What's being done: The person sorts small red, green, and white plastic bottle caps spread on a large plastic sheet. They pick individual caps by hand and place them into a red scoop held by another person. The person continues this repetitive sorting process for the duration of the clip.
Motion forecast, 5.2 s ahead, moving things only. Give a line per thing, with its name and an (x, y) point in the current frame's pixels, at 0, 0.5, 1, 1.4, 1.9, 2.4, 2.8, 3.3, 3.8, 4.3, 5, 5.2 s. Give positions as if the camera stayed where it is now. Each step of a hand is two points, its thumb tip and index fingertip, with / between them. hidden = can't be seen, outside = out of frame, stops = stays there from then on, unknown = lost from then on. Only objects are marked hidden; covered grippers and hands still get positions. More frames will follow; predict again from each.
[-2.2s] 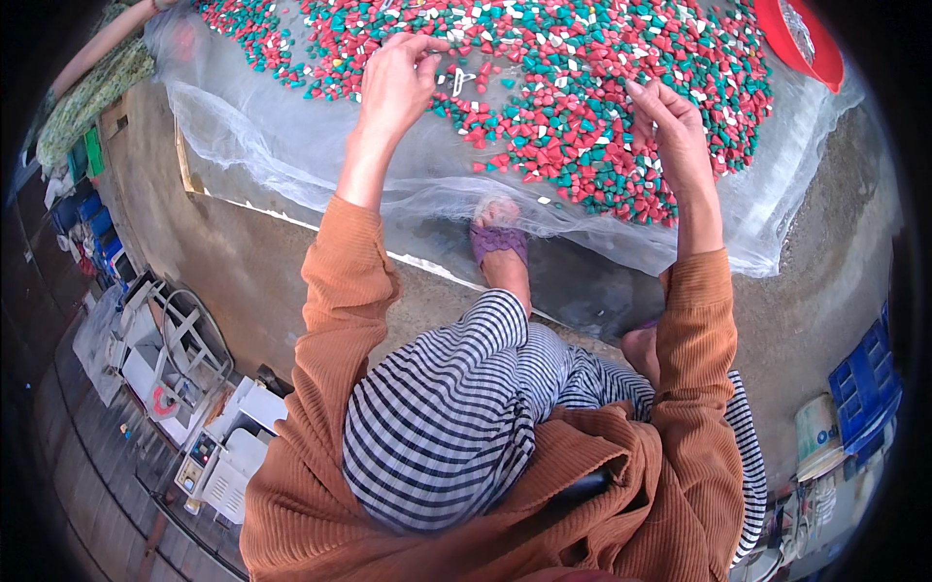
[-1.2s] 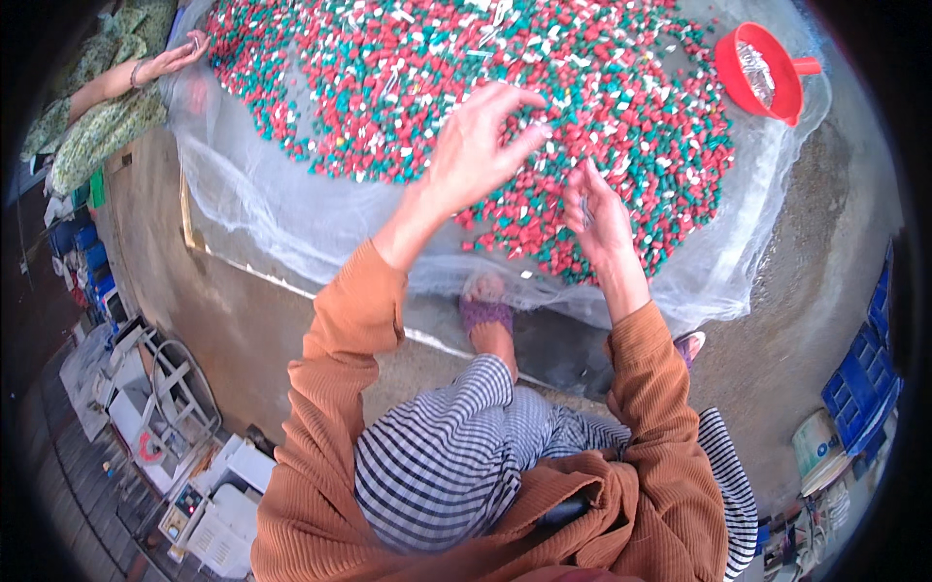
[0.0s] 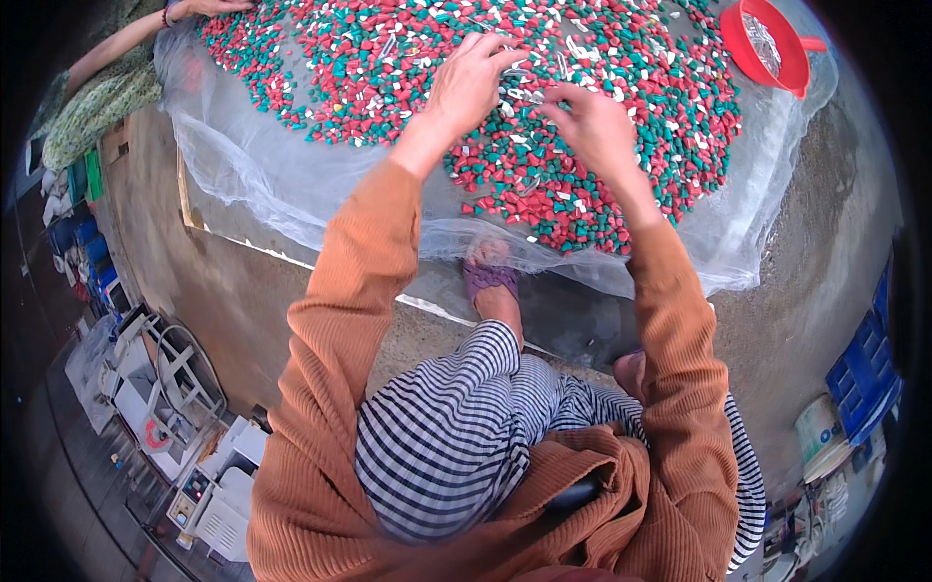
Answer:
bunch of white plastic sticks: hidden (635, 115) (630, 124) (626, 131) (621, 139) (708, 104) hidden hidden hidden hidden hidden hidden
left hand: (502, 69)/(518, 60) (502, 45)/(516, 46) (560, 54)/(542, 54) (511, 125)/(518, 128) (533, 178)/(527, 170) (585, 106)/(603, 78) outside (606, 235)/(626, 186) outside (556, 22)/(545, 19) (639, 74)/(631, 63) outside/(549, 5)
right hand: (549, 106)/(556, 100) (648, 101)/(637, 92) (574, 39)/(594, 41) (577, 48)/(583, 46) (628, 111)/(591, 117) (726, 54)/(706, 68) unknown

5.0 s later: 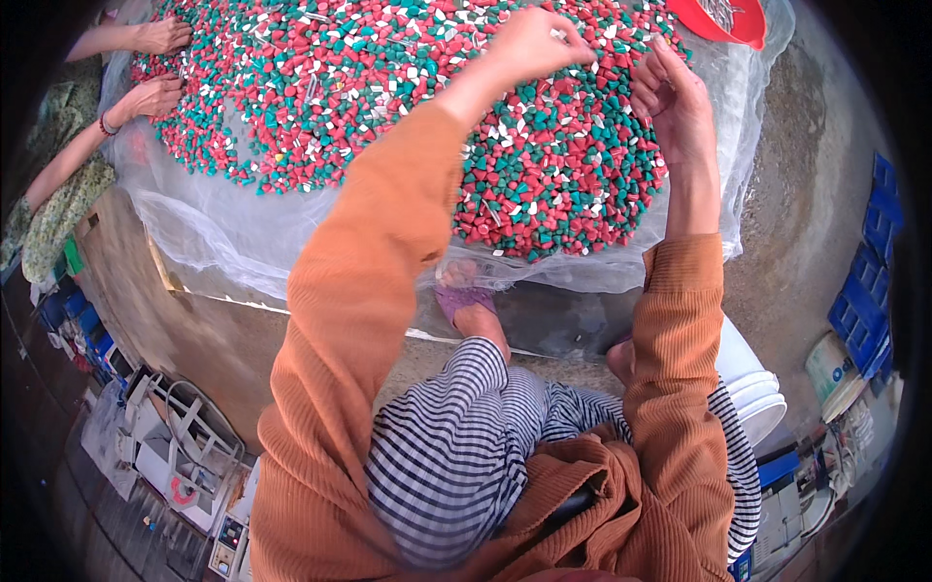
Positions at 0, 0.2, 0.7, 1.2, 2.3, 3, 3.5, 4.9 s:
bunch of white plastic sticks: (559, 35) hidden hidden hidden (425, 105) (493, 190) (729, 3) hidden
left hand: (577, 56)/(567, 46) outside/(464, 4) outside outside/(456, 2) (434, 99)/(453, 76) (488, 182)/(512, 142) (502, 117)/(527, 83) outside
right hand: (651, 39)/(646, 62) (537, 31)/(521, 25) (541, 18)/(541, 15) (518, 69)/(531, 60) (494, 213)/(505, 205) (504, 149)/(476, 146) outside (581, 100)/(558, 80)

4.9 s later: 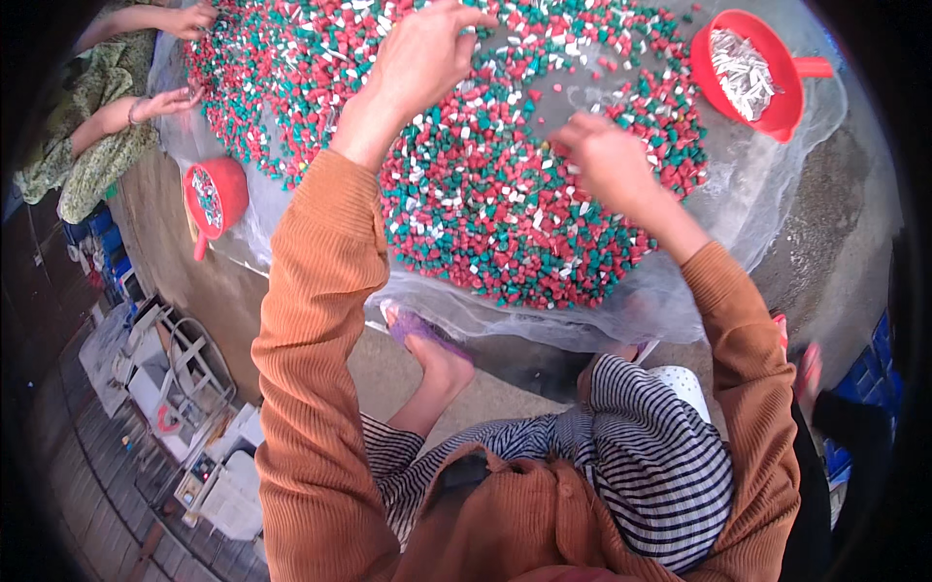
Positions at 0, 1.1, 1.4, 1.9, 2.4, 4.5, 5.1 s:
red plastic scoop with white sticks: (747, 74) (747, 74) (747, 74) (747, 74) (769, 73) (308, 264) (308, 264)
left hand: (480, 51)/(494, 40) (490, 165)/(490, 148) (517, 167)/(506, 154) (514, 173)/(504, 165) (505, 157)/(489, 131) (404, 355)/(358, 295) (480, 196)/(510, 165)
right hand: (576, 163)/(557, 140) (531, 148)/(530, 142) (701, 251)/(703, 251) (645, 245)/(639, 229) (681, 47)/outside outside (645, 275)/(616, 215)

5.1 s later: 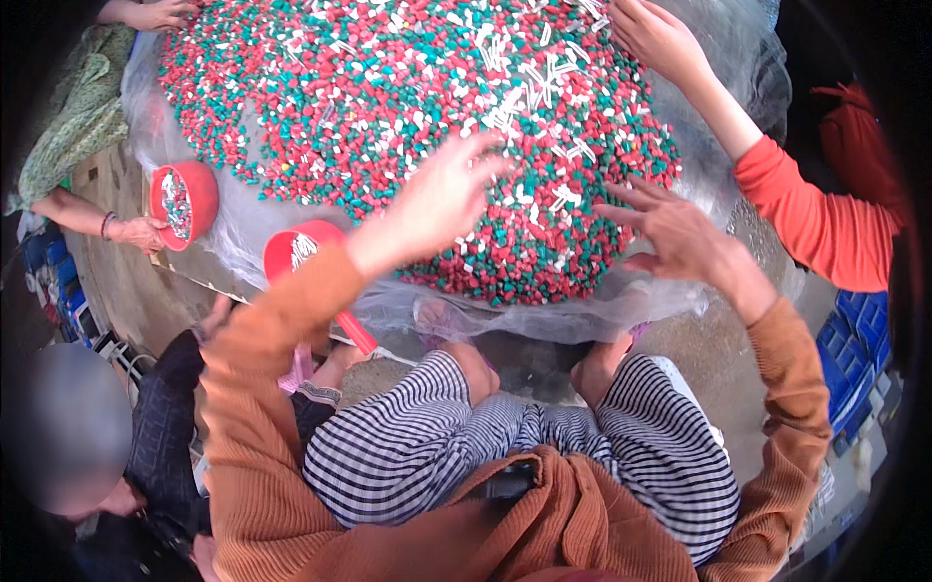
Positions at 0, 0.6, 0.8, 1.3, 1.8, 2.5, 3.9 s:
left hand: (479, 194)/(509, 163) (448, 230)/(457, 216) (470, 92)/(483, 79) (491, 86)/(493, 83) (483, 127)/(485, 129) (456, 63)/(468, 69) (493, 102)/(484, 92)
right hand: (634, 258)/(604, 207) (557, 96)/(571, 84) (530, 97)/(537, 82) (551, 70)/(575, 56) (601, 125)/(590, 122) (544, 101)/(546, 96) (527, 134)/(528, 124)

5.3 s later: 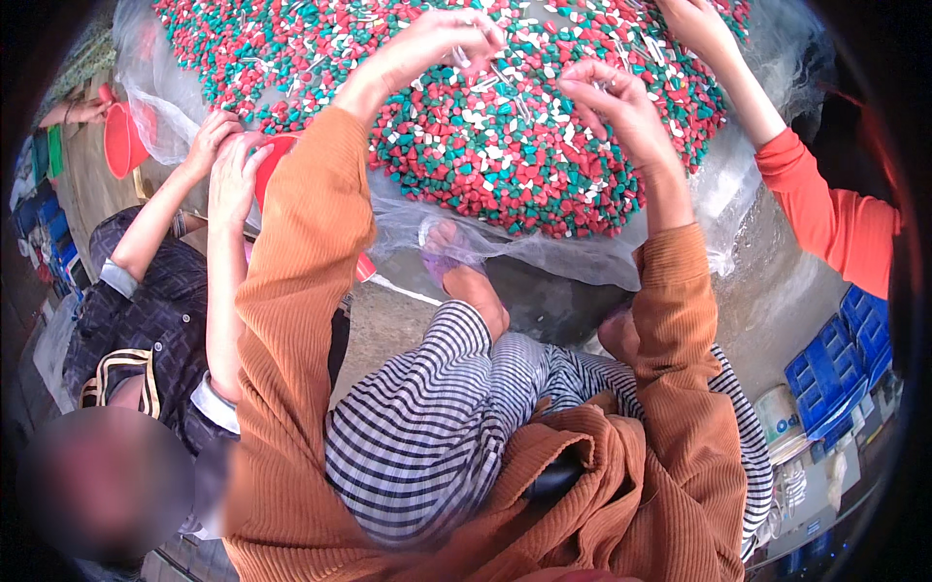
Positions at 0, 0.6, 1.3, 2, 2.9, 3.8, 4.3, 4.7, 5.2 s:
bunch of white plastic sticks: (466, 55) (483, 62) (504, 72) (383, 152) (297, 158) hidden hidden hidden hidden
bunch of white plastic sticks: hidden hidden hidden hidden hidden (516, 96) (524, 71) (586, 116) (409, 81)
left hand: (489, 45)/(504, 44) (504, 75)/(514, 54) (512, 38)/(544, 51) (359, 120)/(380, 120) (318, 156)/(271, 139) (515, 91)/(524, 81) (539, 79)/(549, 70) (592, 122)/(589, 106) (403, 67)/(414, 45)
right hand: (562, 81)/(558, 85) (637, 115)/(628, 109) (601, 115)/(614, 117) (598, 85)/(601, 56) (540, 95)/(531, 48) (657, 79)/(646, 59) (588, 71)/(599, 72) (650, 62)/(633, 57) (516, 103)/(510, 98)

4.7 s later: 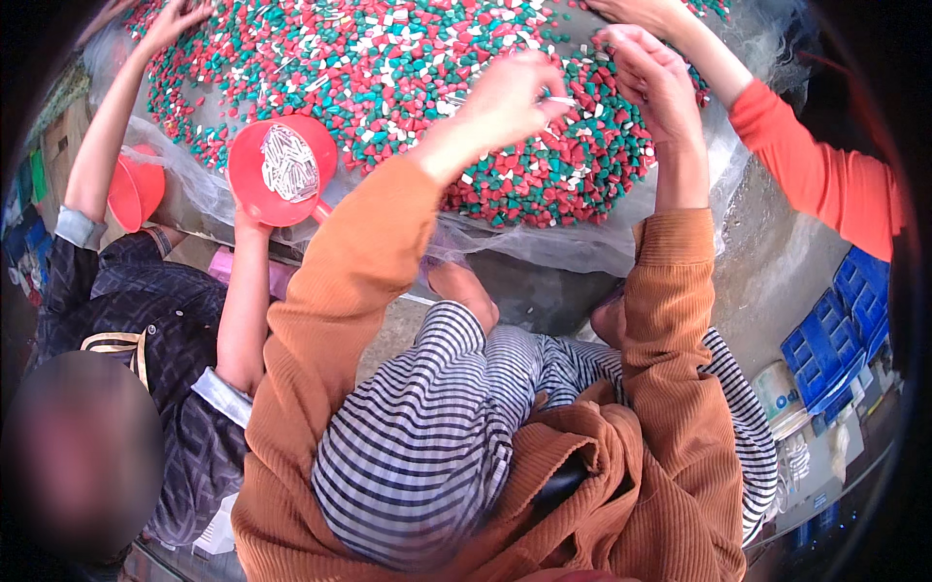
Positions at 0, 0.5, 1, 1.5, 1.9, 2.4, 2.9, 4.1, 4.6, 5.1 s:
bunch of white plastic sticks: (558, 100) (375, 80) (402, 121) hidden hidden hidden hidden hidden hidden hidden
handful of red, green and white caps: hidden hidden hidden hidden (405, 30) (482, 58) hidden hidden hidden hidden
left hand: (564, 107)/(560, 91) (368, 66)/(378, 44) (368, 76)/(406, 73) (327, 58)/(292, 43) (366, 33)/(302, 38) (439, 88)/(448, 50) (438, 97)/(451, 86) (393, 68)/(408, 77) (341, 59)/(346, 44) (502, 119)/(516, 90)
right hand: (618, 40)/(600, 38) (485, 93)/(479, 89) (412, 131)/(401, 108) outside outside (503, 3)/(476, 27) (533, 83)/(539, 71) (584, 114)/(586, 119) (545, 85)/(546, 74) (589, 61)/(586, 65)

